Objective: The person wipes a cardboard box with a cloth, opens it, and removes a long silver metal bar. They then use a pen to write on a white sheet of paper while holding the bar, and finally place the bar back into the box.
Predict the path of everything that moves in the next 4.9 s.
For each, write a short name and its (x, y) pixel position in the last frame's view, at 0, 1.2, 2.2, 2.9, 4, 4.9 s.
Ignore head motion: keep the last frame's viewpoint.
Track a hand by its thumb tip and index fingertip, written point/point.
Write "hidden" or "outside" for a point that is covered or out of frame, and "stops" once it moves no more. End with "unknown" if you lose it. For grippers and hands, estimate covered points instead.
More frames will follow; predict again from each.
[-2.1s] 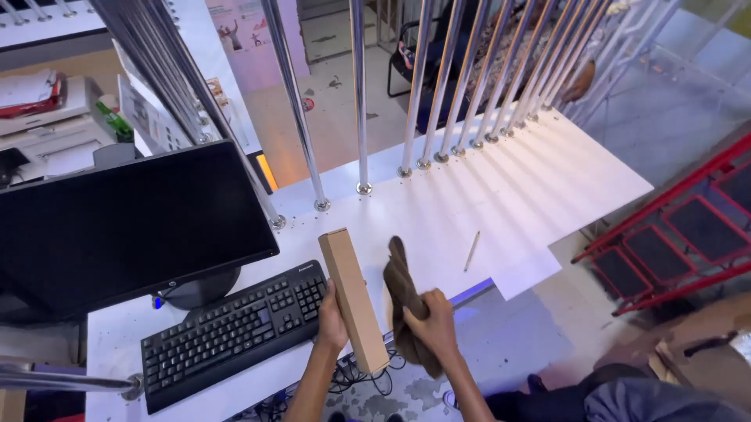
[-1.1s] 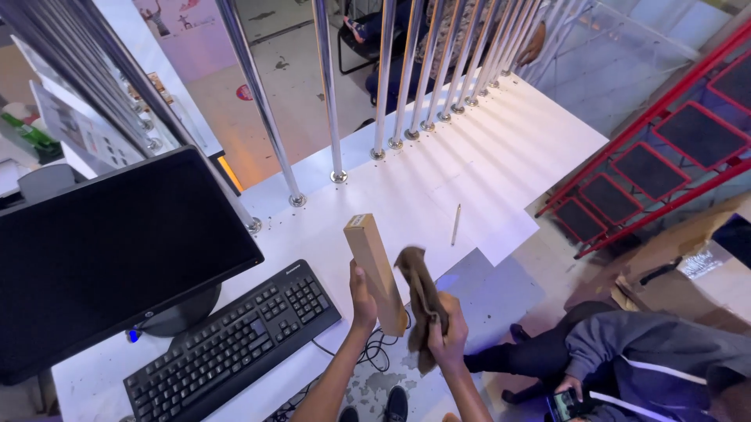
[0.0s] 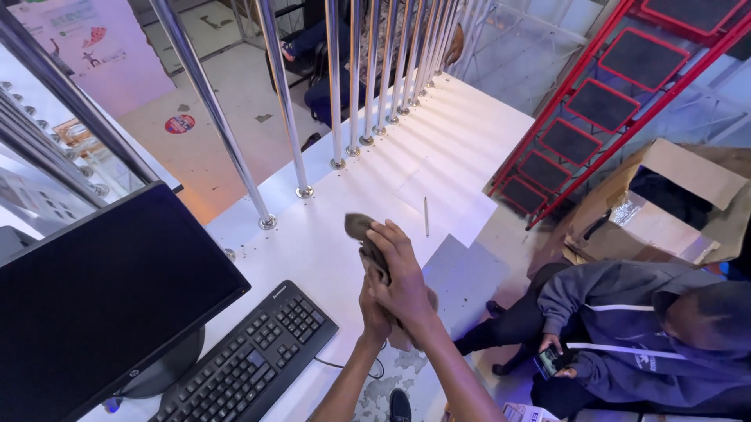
long brown cardboard box: (381, 287) (375, 274) (364, 280) (358, 283) (378, 273) (386, 273)
dark brown cloth: (378, 260) (383, 261) (389, 279) (426, 322) (436, 293) (455, 299)
left hand: (366, 276)/(381, 250) (374, 279)/(369, 271) (342, 263)/(358, 250) (319, 269)/(349, 260) (327, 275)/(340, 257) (334, 255)/(363, 240)
right hand: (368, 264)/(368, 232) (372, 263)/(377, 238) (368, 264)/(361, 242) (430, 321)/(417, 312) (444, 275)/(444, 272) (431, 295)/(429, 277)

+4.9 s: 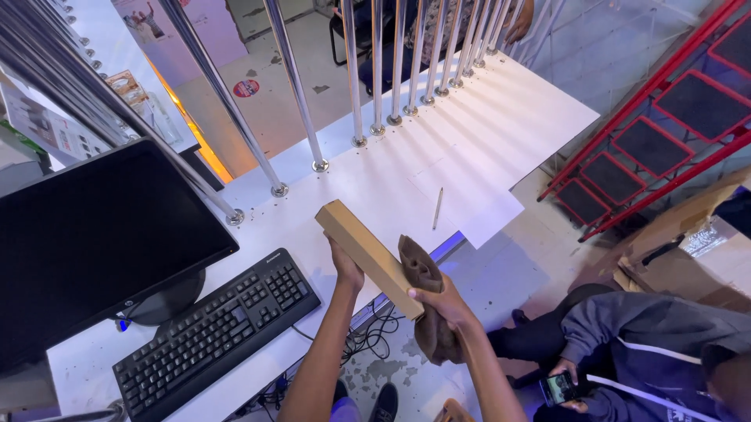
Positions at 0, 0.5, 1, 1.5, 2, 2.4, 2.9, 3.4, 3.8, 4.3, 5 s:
long brown cardboard box: (370, 259) (375, 275) (366, 259) (363, 264) (367, 274) (385, 276) (384, 268) (372, 257) (366, 263) (381, 264) (373, 277)
dark brown cloth: (429, 299) (418, 275) (403, 287) (402, 277) (430, 301) (460, 311) (467, 320) (434, 293) (437, 304) (445, 272) (431, 292)
left hand: (318, 232)/(352, 222) (343, 249)/(373, 253) (330, 245)/(376, 232) (341, 252)/(357, 248) (345, 260)/(367, 258) (356, 255)/(372, 255) (350, 263)/(383, 255) (363, 261)/(398, 258) (343, 260)/(372, 249) (371, 259)/(382, 252) (355, 252)/(376, 266)
right hand: (403, 290)/(409, 271) (415, 282)/(415, 263) (388, 276)/(377, 256) (399, 278)/(386, 261) (415, 292)/(408, 276) (456, 292)/(465, 273) (468, 298)/(465, 286) (367, 260)/(374, 228) (393, 290)/(390, 267) (433, 276)/(433, 256) (432, 297)/(427, 282)

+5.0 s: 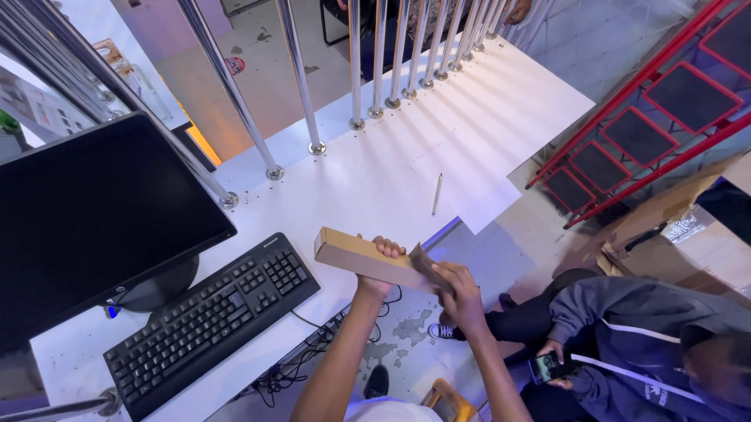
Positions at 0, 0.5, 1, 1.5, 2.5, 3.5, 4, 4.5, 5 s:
long brown cardboard box: (373, 260) (383, 257) (374, 265) (369, 267) (369, 279) (320, 271) (297, 250) (347, 220) (361, 206)
dark brown cloth: (434, 275) (438, 291) (390, 265) (442, 291) (405, 280) (394, 215) (348, 211) (421, 262) (347, 229)
left hand: (355, 236)/(377, 250) (325, 239)/(363, 225) (377, 259)/(371, 240) (305, 247)/(337, 248) (318, 235)/(352, 263) (250, 257)/(267, 249) (231, 236)/(248, 230) (291, 209)/(301, 199) (300, 198)/(316, 189)
right hand: (434, 281)/(431, 266) (426, 291)/(437, 270) (374, 272)/(372, 251) (447, 288)/(445, 270) (411, 284)/(406, 272) (395, 183)/(407, 178) (348, 212)/(346, 190) (440, 277)/(431, 261) (379, 241)/(386, 232)

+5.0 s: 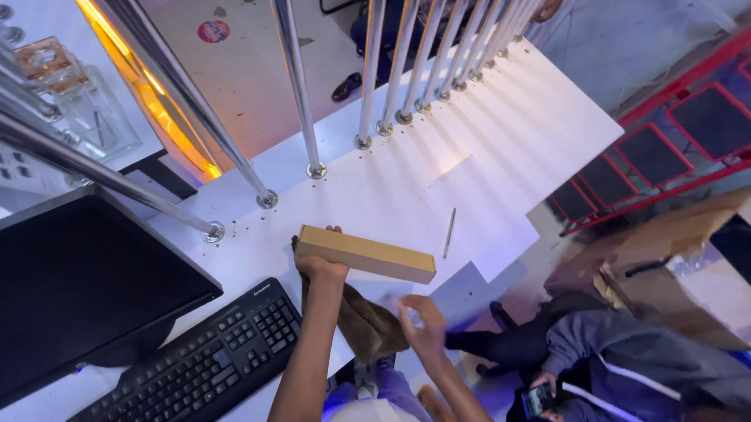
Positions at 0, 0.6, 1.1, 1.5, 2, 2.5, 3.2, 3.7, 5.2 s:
long brown cardboard box: (366, 254) (400, 253) (422, 266) (399, 254) (394, 247) (389, 244) (384, 244) (378, 242) (366, 224)
long silver and black bar: hidden hidden hidden hidden hidden (389, 249) (389, 249) (383, 249) (354, 216)
left hand: (298, 244)/(316, 231) (408, 265)/(377, 245) (443, 286)/(404, 260) (389, 265)/(369, 246) (375, 239)/(364, 233) (366, 251)/(364, 244) (369, 254)/(347, 256) (381, 251)/(375, 253) (369, 225)/(366, 208)
right hand: (387, 307)/(396, 299) (425, 291)/(422, 257) (441, 283)/(433, 256) (444, 253)/(436, 242) (435, 245)/(432, 244) (432, 236)/(432, 231) (430, 239)/(424, 231) (423, 236)/(416, 230) (405, 253)/(400, 235)

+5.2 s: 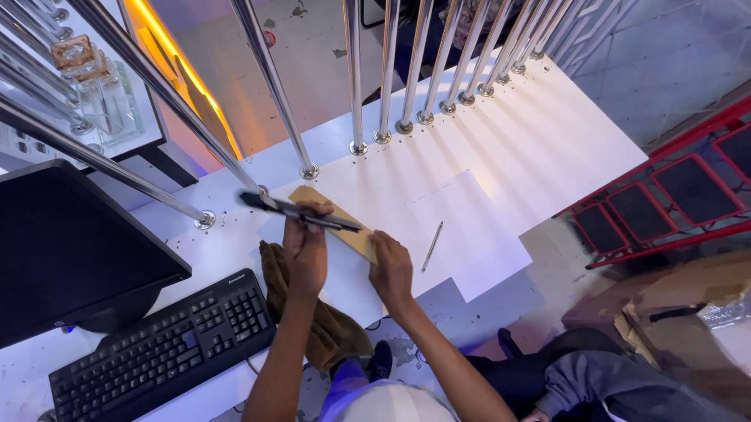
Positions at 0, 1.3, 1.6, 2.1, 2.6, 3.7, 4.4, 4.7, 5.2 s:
long silver and black bar: (302, 212) (397, 201) (410, 198) (413, 197) (411, 200) (408, 205) (402, 234) (399, 234) (402, 215)
left hand: (318, 223)/(316, 206) (389, 198)/(396, 177) (396, 192)/(405, 176) (400, 192)/(412, 176) (399, 196)/(411, 176) (397, 205)/(402, 195) (412, 212)/(437, 218) (403, 205)/(432, 218) (401, 203)/(422, 210)
right hand: (376, 258)/(371, 239) (432, 225)/(434, 219) (451, 226)/(452, 219) (463, 224)/(464, 217) (461, 227)/(461, 220) (454, 233)/(457, 223) (466, 214)/(457, 206) (465, 224)/(456, 219) (466, 225)/(460, 218)

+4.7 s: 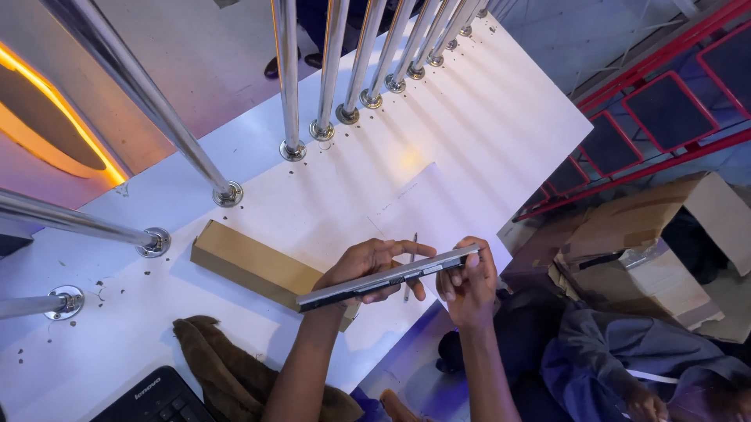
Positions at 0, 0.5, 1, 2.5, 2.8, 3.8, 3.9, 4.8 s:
long silver and black bar: (388, 278) (385, 249) (383, 243) (328, 210) (338, 210) stops
thin pen: (411, 265) (411, 265) (411, 265) (406, 246) (393, 238) (395, 234) stops
left hand: (390, 242)/(429, 251) (380, 232)/(411, 240) (381, 228)/(411, 234) (336, 211)/(343, 190) (346, 216)/(351, 184) stops
right hand: (474, 255)/(457, 246) (475, 256)/(462, 244) (472, 250)/(458, 240) (389, 238)/(385, 238) (374, 240)/(370, 239) (376, 236)/(373, 236) stops

